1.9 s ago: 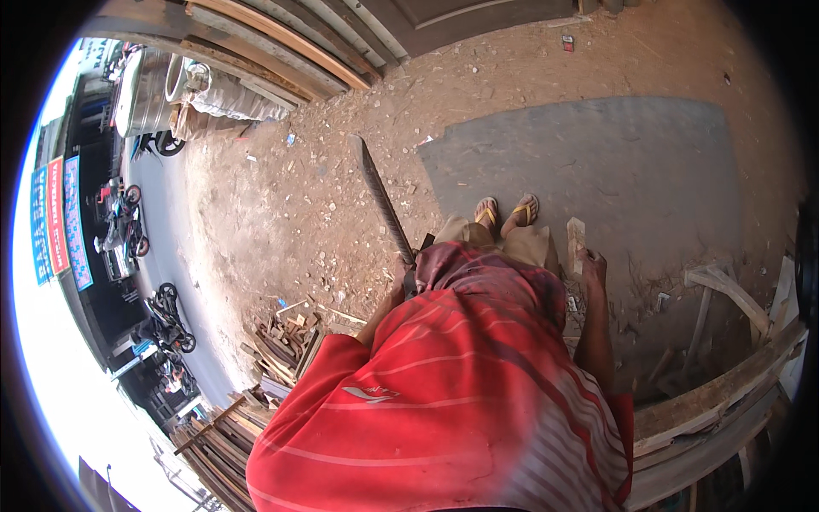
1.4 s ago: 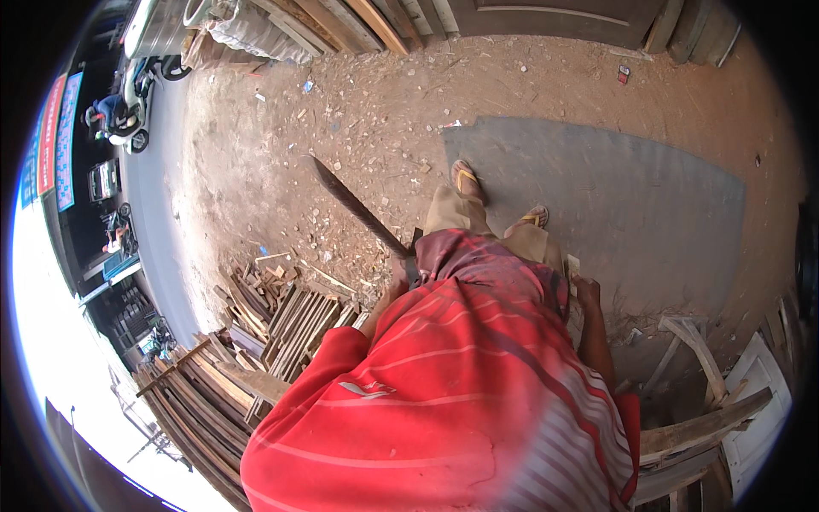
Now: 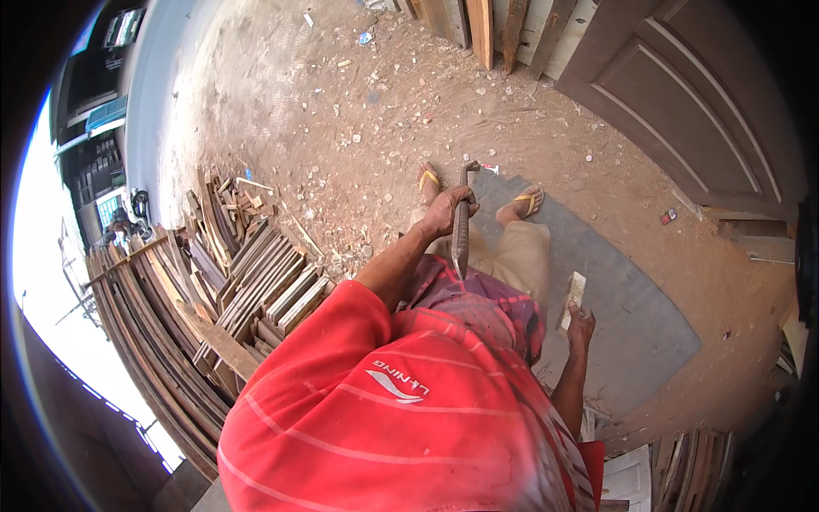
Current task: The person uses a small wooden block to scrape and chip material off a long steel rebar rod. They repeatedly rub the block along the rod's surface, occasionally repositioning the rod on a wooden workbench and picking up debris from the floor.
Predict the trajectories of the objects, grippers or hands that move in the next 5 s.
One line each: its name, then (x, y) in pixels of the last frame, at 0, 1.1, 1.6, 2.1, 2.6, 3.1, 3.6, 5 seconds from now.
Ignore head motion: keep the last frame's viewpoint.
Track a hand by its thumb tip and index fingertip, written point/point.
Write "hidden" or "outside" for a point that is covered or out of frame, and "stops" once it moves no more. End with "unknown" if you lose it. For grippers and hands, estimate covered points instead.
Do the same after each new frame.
steel rebar crowbar: (462, 220) (429, 237) (431, 250) (381, 229) (302, 207) (303, 183) (292, 174) (266, 166)
small pale wooden block: (573, 300) (452, 207) (436, 226) (399, 211) (311, 195) (308, 163) (270, 174) (259, 154)
left hand: (477, 210)/(470, 206) (421, 226)/(436, 222) (447, 213)/(459, 231) (402, 207)/(409, 218) (311, 190)/(320, 200) (306, 155)/(314, 162) (271, 167)/(281, 171) (267, 158)/(263, 156)
right hand: (572, 302)/(578, 305) (447, 212)/(464, 211) (445, 224)/(453, 227) (480, 245)/(486, 249) (385, 236)/(401, 231) (259, 229)/(262, 201) (273, 221)/(273, 203) (407, 235)/(425, 224)

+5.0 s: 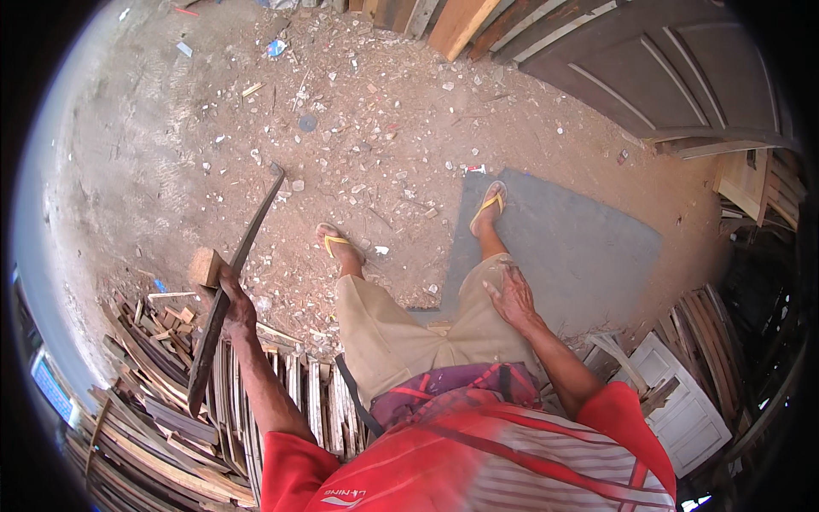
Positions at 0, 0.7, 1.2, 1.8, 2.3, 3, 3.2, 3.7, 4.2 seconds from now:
steel rebar crowbar: (228, 284) (199, 292) (192, 286) (221, 295) (233, 292) (249, 228) (232, 250) (234, 242) (235, 233)
small pale wooden block: (205, 269) (177, 296) (153, 315) (175, 355) (186, 367) (206, 306) (192, 355) (201, 351) (209, 340)
bunch of rusty nails: hidden hidden hidden hidden (342, 186) (438, 160) (474, 128) (463, 129) (539, 145)
left hand: (225, 269)/(211, 268) (182, 299)/(177, 292) (153, 325)/(148, 304) (178, 384)/(164, 343) (191, 395)/(177, 358) (259, 275)/(255, 267) (320, 227)/(328, 224) (330, 223)/(339, 222) (332, 224)/(338, 224)
right hand: (483, 288)/(495, 265) (480, 288)/(492, 271) (400, 225)/(403, 216) (335, 204)/(332, 203) (345, 195)/(345, 194) (427, 165)/(434, 160) (463, 132)/(473, 131) (458, 129)/(466, 132) (532, 146)/(541, 146)

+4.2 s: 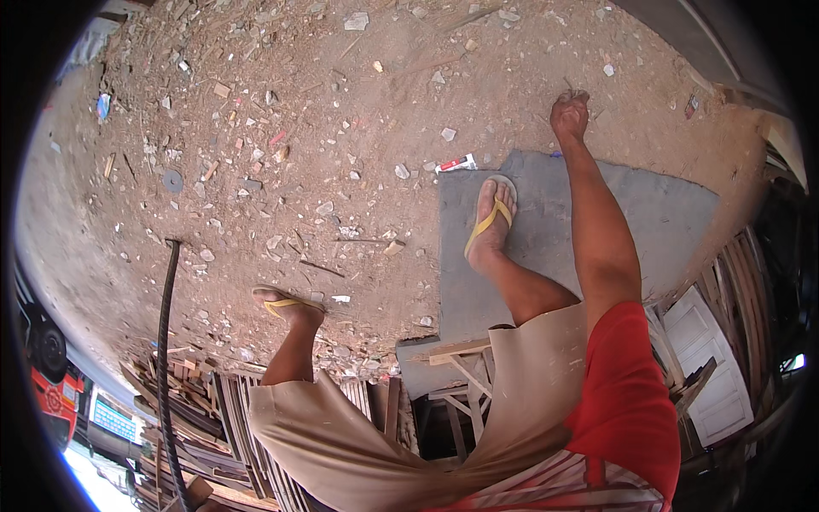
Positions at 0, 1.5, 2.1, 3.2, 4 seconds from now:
steel rebar crowbar: (162, 365) (162, 380) (169, 380) (171, 443) outside
small pale wooden block: (189, 495) (183, 508) (195, 506) (148, 443) outside
bunch of rusty nails: (571, 92) (565, 96) (564, 95) hidden outside
left hand: (264, 293)/(280, 275) (265, 288)/(279, 274) (239, 327)/(247, 311) (168, 455)/(146, 439) outside
right hand: (558, 94)/(573, 93) (559, 101)/(568, 91) (557, 107)/(568, 92) (469, 401)/(469, 401) outside/(470, 505)

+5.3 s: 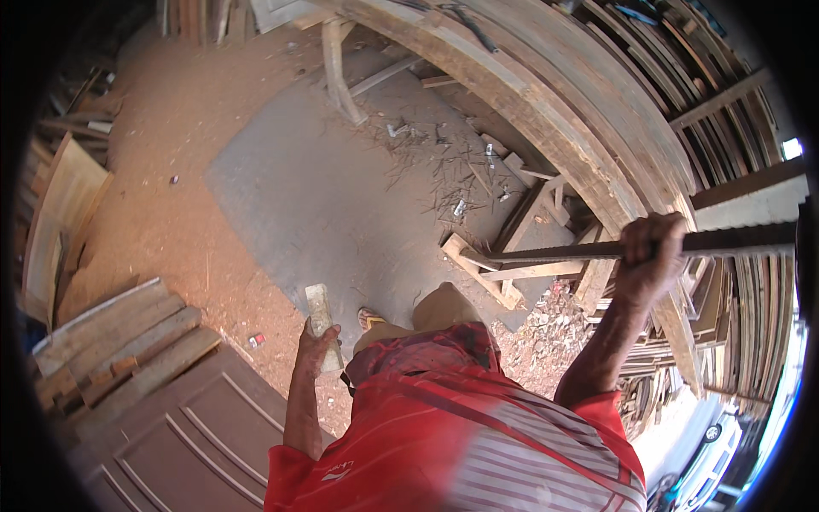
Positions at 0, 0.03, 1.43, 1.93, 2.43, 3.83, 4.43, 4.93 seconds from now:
steel rebar crowbar: (614, 248) (625, 252) hidden hidden (552, 56) (540, 94) (574, 75) (583, 149)
small pale wooden block: (322, 326) (321, 318) (429, 75) (436, 76) (437, 61) (434, 56) (450, 40) (450, 40)
left hand: (339, 329)/(327, 317) (339, 320)/(328, 307) (427, 67)/(429, 74) (433, 65)/(430, 71) (441, 51)/(436, 60) (437, 49)/(434, 62) (489, 58)/(499, 33) (510, 66)/(503, 61)
right hand: (680, 224)/(655, 242) (712, 241)/(681, 253) unknown

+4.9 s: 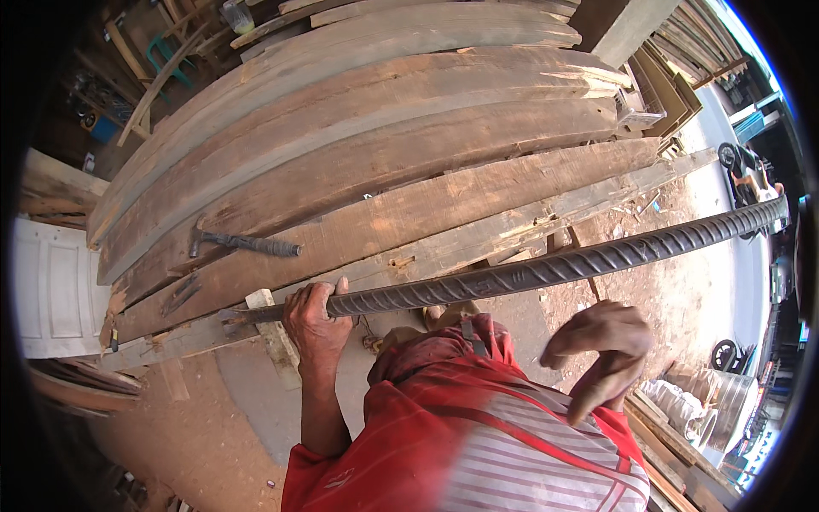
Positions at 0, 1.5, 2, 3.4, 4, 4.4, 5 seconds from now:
steel rebar crowbar: (518, 275) (418, 271) (426, 240) (473, 265) (437, 289) (424, 282) (413, 284)
small pale wooden block: (275, 338) (275, 338) (284, 314) (273, 331) (273, 332) (277, 321) (280, 317)
left hand: (342, 285)/(330, 295) (344, 297)/(320, 276) (305, 343)/(289, 337) (296, 349)/(282, 341) (299, 349)/(288, 347) (301, 343)/(287, 339) (302, 343)/(289, 339)
right hand: (585, 426)/(566, 339) (618, 177)/(641, 204) (647, 160)/(670, 179) (559, 222)/(574, 226) (528, 249)/(542, 255) (535, 258)/(551, 263) (543, 267)/(548, 272)

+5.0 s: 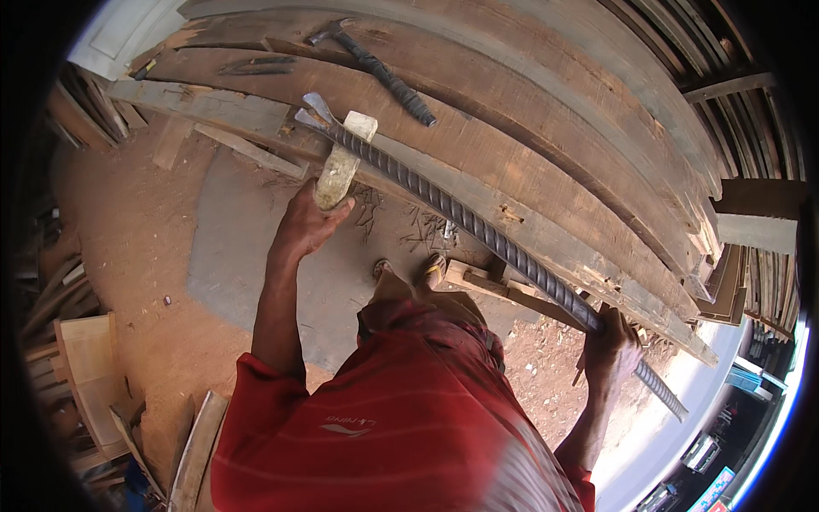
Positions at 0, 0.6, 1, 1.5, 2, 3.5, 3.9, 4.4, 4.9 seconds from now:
steel rebar crowbar: (493, 238) (450, 228) (450, 220) (450, 264) (457, 301) (313, 160) (285, 116) (216, 58) (262, 117)
small pale wooden block: (344, 161) (338, 163) (340, 158) (300, 167) (272, 213) (193, 128) (179, 113) (179, 114) (186, 110)
left hand: (348, 201)/(332, 188) (350, 204)/(330, 187) (351, 201)/(331, 185) (323, 203)/(297, 195) (304, 236)/(289, 233) (213, 149)/(202, 147) (191, 136)/(178, 127) stops
right hand: (600, 316)/(602, 323) (537, 297)/(539, 296) (523, 292)/(536, 291) (517, 331)/(524, 327) (496, 342)/(511, 338) (385, 228)/(400, 212) (354, 169)/(351, 129) (120, 35)/outside (281, 156)/(281, 115)

